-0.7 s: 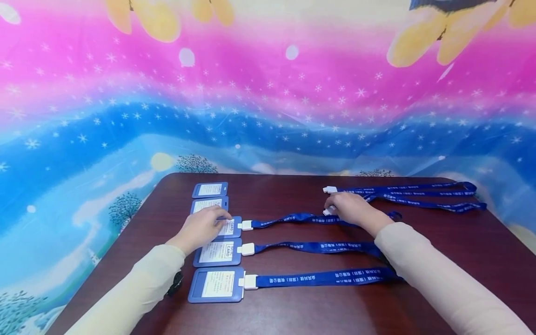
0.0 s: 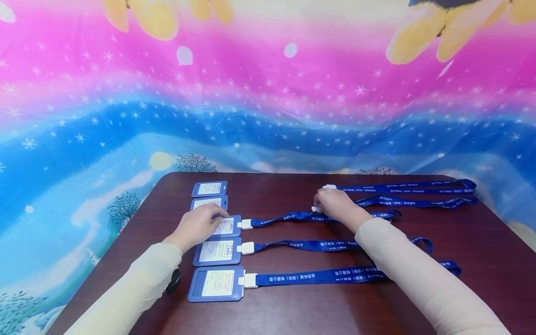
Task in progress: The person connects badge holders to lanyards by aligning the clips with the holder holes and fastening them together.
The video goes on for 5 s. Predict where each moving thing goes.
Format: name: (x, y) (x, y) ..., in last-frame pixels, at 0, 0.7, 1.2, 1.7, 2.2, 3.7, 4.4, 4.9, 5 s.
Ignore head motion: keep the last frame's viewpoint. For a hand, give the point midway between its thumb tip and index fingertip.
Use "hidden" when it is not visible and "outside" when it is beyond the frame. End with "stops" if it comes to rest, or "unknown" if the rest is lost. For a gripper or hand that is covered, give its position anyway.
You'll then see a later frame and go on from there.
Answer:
blue badge holder: (209, 202) (210, 204) (216, 204) (224, 204) stops
blue lanyard with white clip: (395, 201) (395, 202) (395, 202) (395, 202) (395, 202) (330, 203) (321, 202) stops
left hand: (227, 219) (217, 202) (224, 203) (233, 204) stops
right hand: (322, 210) (321, 210) (321, 210) (321, 210) (319, 209) (259, 205) (248, 204) stops

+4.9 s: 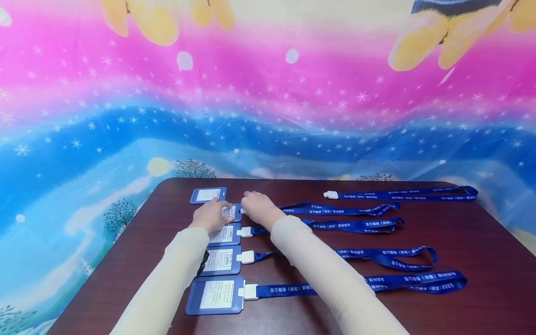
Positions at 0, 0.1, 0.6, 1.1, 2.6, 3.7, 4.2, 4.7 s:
blue badge holder: (208, 195) (208, 195) (208, 195) (208, 195) (208, 194) (212, 195) (220, 194) (229, 194)
left hand: (233, 212) (234, 212) (234, 212) (235, 212) (219, 204) (213, 193) (222, 193) (234, 192)
right hand: (247, 212) (247, 212) (245, 212) (246, 212) (333, 193) stops

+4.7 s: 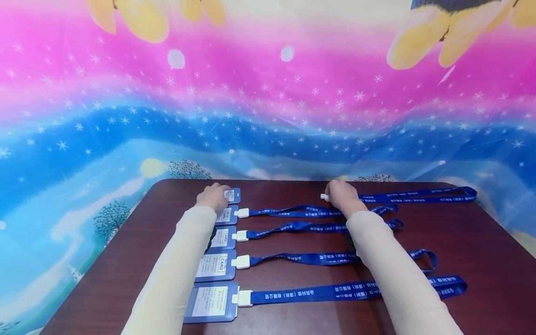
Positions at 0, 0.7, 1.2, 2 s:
blue lanyard with white clip: (399, 197) (398, 197) (380, 198) (348, 198)
right hand: (329, 197) (327, 196) (308, 198) (276, 200)

